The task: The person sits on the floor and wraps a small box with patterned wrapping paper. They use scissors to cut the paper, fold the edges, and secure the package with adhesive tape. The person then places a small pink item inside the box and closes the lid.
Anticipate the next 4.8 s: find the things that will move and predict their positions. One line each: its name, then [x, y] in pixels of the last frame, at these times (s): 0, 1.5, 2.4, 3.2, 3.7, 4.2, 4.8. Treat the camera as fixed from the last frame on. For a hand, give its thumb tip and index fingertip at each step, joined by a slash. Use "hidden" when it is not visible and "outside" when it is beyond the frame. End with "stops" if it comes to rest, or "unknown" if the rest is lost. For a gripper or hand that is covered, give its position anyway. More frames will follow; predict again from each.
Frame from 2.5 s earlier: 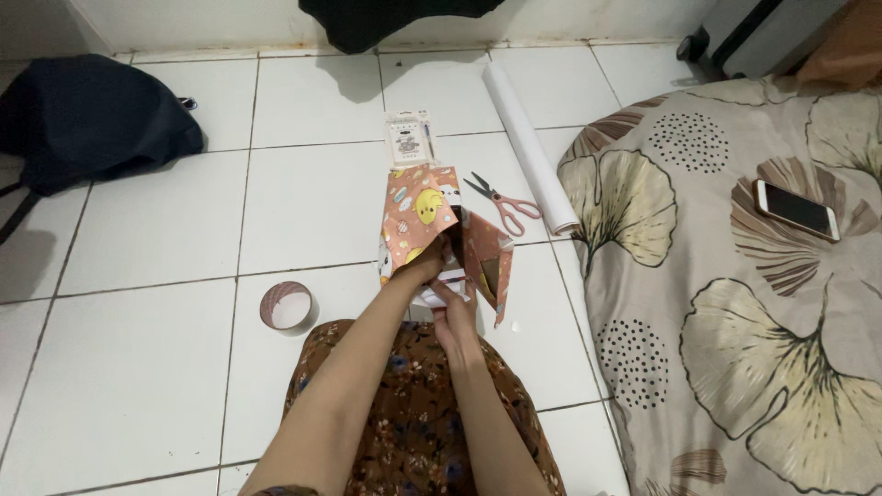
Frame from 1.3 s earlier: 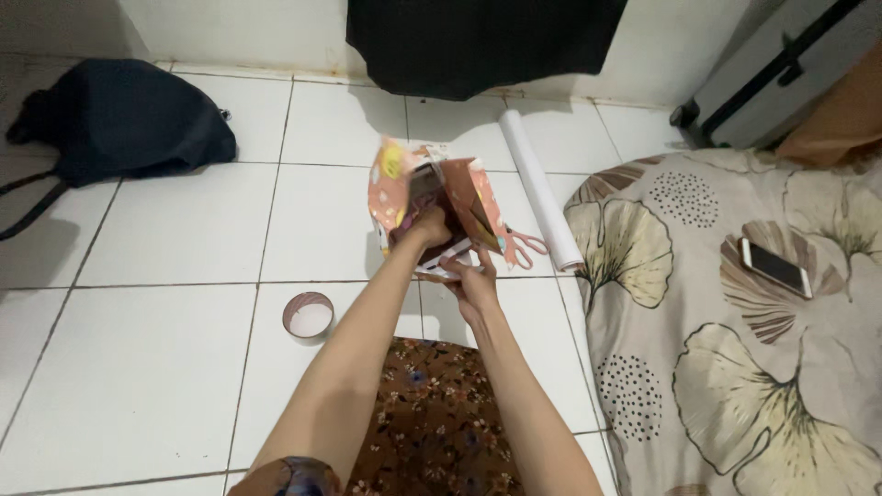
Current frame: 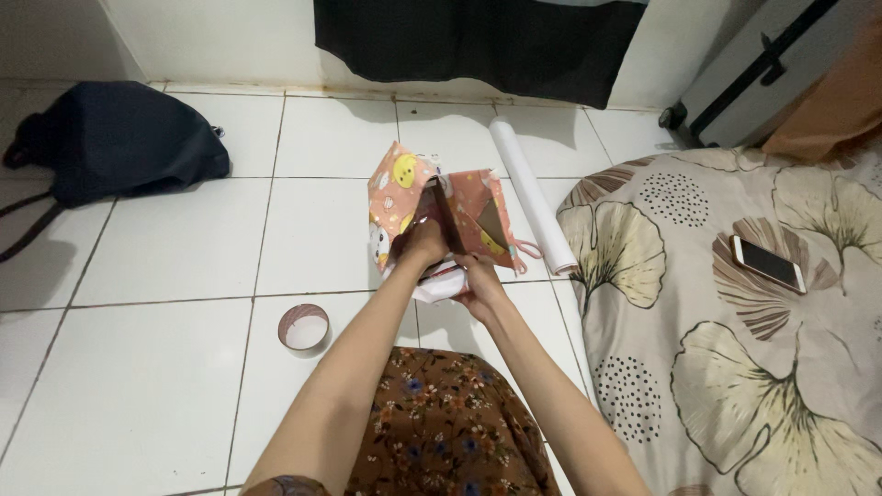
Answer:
small box covered in pink patterned wrapping paper: [438, 231] [485, 273] [450, 249] [442, 227] [446, 235] [463, 239] [464, 232]
left hand: [444, 245]/[438, 240] [388, 240]/[395, 231] [408, 247]/[409, 243] [408, 253]/[410, 244] [410, 257]/[413, 246] [413, 252]/[416, 244] [418, 245]/[419, 234]
right hand: [457, 258]/[449, 257] [529, 252]/[534, 254] [483, 241]/[495, 239] [426, 251]/[429, 232] [429, 258]/[430, 236] [432, 257]/[435, 243] [437, 250]/[440, 234]

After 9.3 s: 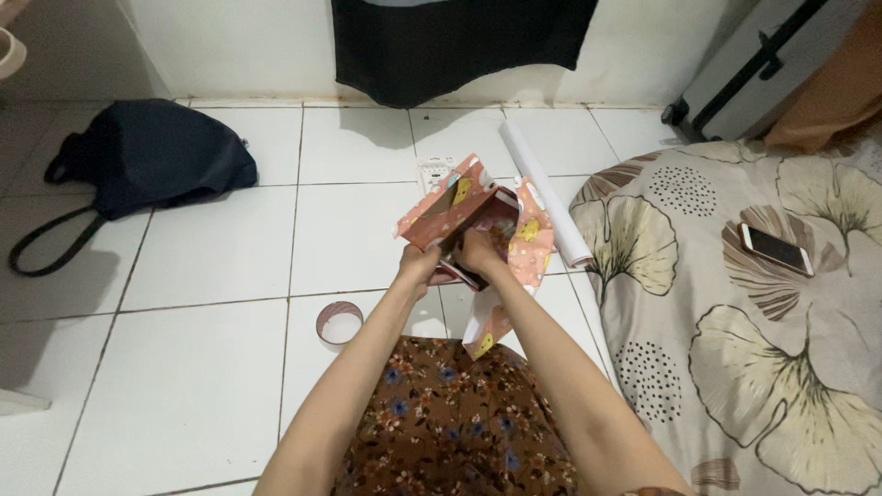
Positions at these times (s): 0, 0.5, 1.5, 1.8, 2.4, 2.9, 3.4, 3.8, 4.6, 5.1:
small box covered in pink patterned wrapping paper: [471, 231] [457, 241] [457, 271] [459, 268] [457, 267] [462, 267] [493, 268] [488, 271] [469, 275] [474, 276]
left hand: [439, 248]/[444, 238] [428, 256]/[430, 250] [411, 244]/[406, 249] [402, 328]/[407, 287] [366, 264]/[374, 272] [411, 278]/[415, 275] [446, 257]/[444, 265] [444, 261]/[441, 270] [436, 275]/[427, 283] [441, 283]/[429, 280]
right hand: [456, 250]/[458, 242] [460, 232]/[467, 227] [516, 292]/[507, 268] [508, 301]/[501, 268] [506, 301]/[512, 269] [500, 307]/[494, 286] [516, 294]/[512, 295] [513, 296]/[506, 300] [518, 280]/[506, 279] [501, 275]/[520, 262]

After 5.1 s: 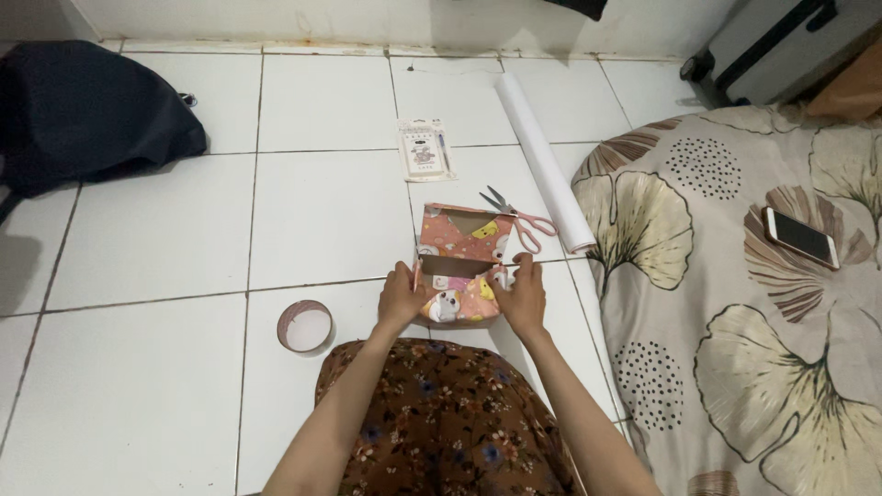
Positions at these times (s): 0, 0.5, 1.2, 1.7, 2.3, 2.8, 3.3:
left hand: [423, 282]/[410, 279] [425, 279]/[411, 277] [435, 292]/[428, 278] [433, 296]/[428, 282] [428, 303]/[425, 267] [432, 297]/[429, 263] [428, 295]/[426, 279]
right hand: [491, 279]/[514, 264] [503, 315]/[499, 296] [515, 322]/[490, 290] [511, 312]/[488, 296] [500, 304]/[502, 305] [479, 302]/[469, 299] [428, 321]/[433, 276]

